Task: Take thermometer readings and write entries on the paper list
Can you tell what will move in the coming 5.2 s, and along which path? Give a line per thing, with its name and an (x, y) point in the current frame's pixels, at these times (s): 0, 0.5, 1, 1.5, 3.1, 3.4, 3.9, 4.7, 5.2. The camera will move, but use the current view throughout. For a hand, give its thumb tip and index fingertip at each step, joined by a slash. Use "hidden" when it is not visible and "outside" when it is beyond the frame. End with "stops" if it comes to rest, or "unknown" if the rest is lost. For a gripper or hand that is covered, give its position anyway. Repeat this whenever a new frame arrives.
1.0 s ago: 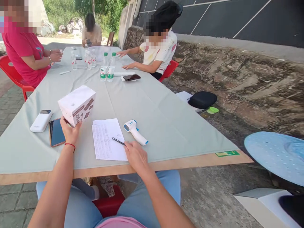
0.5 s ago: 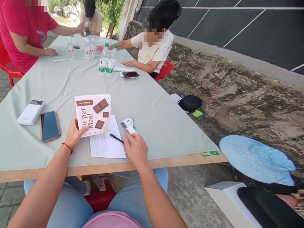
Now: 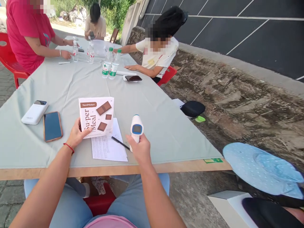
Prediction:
white Super Meal box: (96, 117) (95, 116) (95, 116) (95, 116) hidden (82, 107) stops
white and blue infrared thermometer: (136, 131) (106, 135) (107, 136) (107, 136) (136, 133) (138, 135) stops
black pen: (122, 144) (122, 144) (122, 144) (122, 144) (122, 144) (124, 142) (129, 159) (123, 152) (124, 154)
right hand: (126, 134)/(128, 132) (100, 140)/(101, 140) (100, 140)/(100, 141) (100, 141)/(100, 142) (133, 139)/(133, 134) (128, 146)/(128, 147) (118, 155)/(118, 154) (115, 156)/(115, 158) (115, 156)/(115, 159)

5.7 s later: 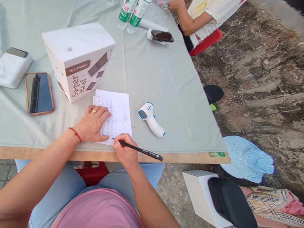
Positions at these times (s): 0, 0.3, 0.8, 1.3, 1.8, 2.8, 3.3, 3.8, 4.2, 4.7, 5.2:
white Super Meal box: (78, 61) (78, 61) (78, 61) (78, 61) (78, 61) (77, 59) (107, 96) (106, 96) (107, 96) (106, 96) (88, 80)
white and blue infrared thermometer: (151, 119) (151, 119) (151, 119) (151, 119) (151, 119) (148, 115) (154, 119) (127, 112) (127, 112) (127, 112) (138, 128)
black pen: (138, 149) (138, 148) (139, 149) (141, 149) (140, 149) (123, 136) stops
left hand: (107, 135)/(110, 118) (107, 135)/(109, 118) (107, 135)/(110, 118) (107, 135)/(110, 118) (107, 136)/(110, 118) (78, 93)/(58, 74) (94, 110)/(88, 95) (96, 115)/(90, 93) stops
right hand: (116, 140)/(116, 143) (116, 140)/(116, 143) (117, 140)/(117, 142) (118, 140)/(118, 143) (118, 140)/(118, 143) (141, 127)/(142, 117) (144, 122)/(146, 114) (115, 120)/(111, 115) (114, 120)/(110, 117) (113, 121)/(110, 119) (120, 136)/(114, 132)

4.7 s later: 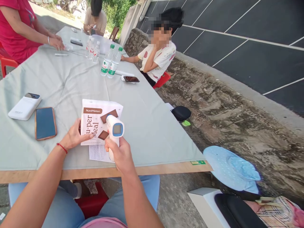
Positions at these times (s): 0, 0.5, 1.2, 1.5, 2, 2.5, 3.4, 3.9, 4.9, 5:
white Super Meal box: (100, 122) (88, 112) (69, 97) (79, 103) (84, 103) stops
white and blue infrared thermometer: (114, 132) (120, 140) (147, 140) (138, 136) (140, 139) stops
black pen: (117, 153) (117, 153) (117, 153) (117, 153) (118, 154) (132, 165) (133, 164) (129, 166) stops
right hand: (107, 139)/(105, 139) (112, 149)/(108, 147) (136, 146)/(133, 142) (135, 141)/(139, 135) (117, 150)/(116, 146) (124, 159)/(122, 156) (114, 160)/(114, 160) stops

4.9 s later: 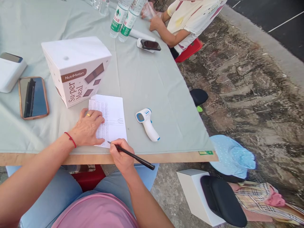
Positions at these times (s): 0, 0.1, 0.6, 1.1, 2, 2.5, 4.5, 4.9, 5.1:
white Super Meal box: (76, 70) (76, 70) (76, 70) (76, 70) (76, 70) hidden (102, 103) stops
white and blue infrared thermometer: (147, 124) (147, 124) (147, 124) (147, 124) (147, 124) (147, 124) (117, 118) (126, 120) (150, 126)
black pen: (131, 155) (132, 155) (132, 155) (132, 155) (138, 158) (119, 134) hidden hidden (120, 136)
left hand: (103, 139)/(103, 124) (103, 140)/(103, 124) (103, 139)/(103, 124) (103, 139)/(103, 124) (95, 117)/(86, 103) unknown
right hand: (113, 144)/(112, 147) (113, 144)/(112, 147) (114, 145)/(112, 147) (113, 145)/(113, 147) (124, 140)/(122, 137) (123, 126)/(115, 120) (105, 125)/(103, 128) (114, 129)/(111, 127) (136, 134)/(131, 131)

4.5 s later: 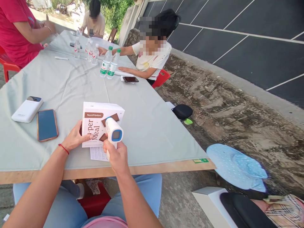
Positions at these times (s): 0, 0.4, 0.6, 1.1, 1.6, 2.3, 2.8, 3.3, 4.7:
white Super Meal box: (101, 124) (101, 124) (100, 124) (98, 122) (66, 102) (74, 102) stops
white and blue infrared thermometer: (113, 134) (119, 135) (136, 138) (138, 133) (132, 136) (134, 140) stops
black pen: hidden hidden (118, 150) (118, 150) (118, 150) (136, 166) (133, 166) (131, 166) (130, 166)
left hand: (94, 136)/(90, 122) (93, 133)/(88, 124) (93, 131)/(87, 124) (92, 130)/(87, 123) (76, 119)/(60, 112) (104, 154)/(105, 139) stops
right hand: (105, 141)/(104, 143) (112, 143)/(110, 142) (127, 145)/(125, 144) (133, 141)/(134, 134) (123, 144)/(125, 138) (129, 157)/(125, 152) (117, 159)/(113, 159) (112, 160)/(113, 162) (113, 160)/(113, 163)

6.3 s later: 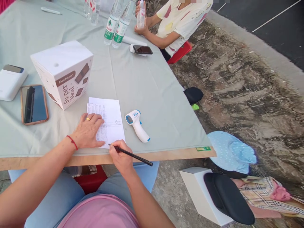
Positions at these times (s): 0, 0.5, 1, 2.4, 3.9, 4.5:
white Super Meal box: (63, 73) (63, 73) (54, 75) (93, 106) (92, 104) (71, 84)
white and blue infrared thermometer: (137, 125) (137, 125) (137, 125) (111, 117) (148, 131) (132, 122)
black pen: (131, 155) (122, 137) (111, 133) hidden (113, 137) (113, 137)
left hand: (103, 142)/(104, 125) (73, 105)/(47, 84) (63, 95)/(45, 83) (85, 114)/(79, 102) (83, 113)/(78, 103) (72, 101)/(56, 89)
right hand: (112, 146)/(112, 149) (124, 128)/(117, 119) (107, 140)/(106, 131) (102, 123)/(101, 126) (134, 137)/(129, 142) (129, 128)/(132, 121)

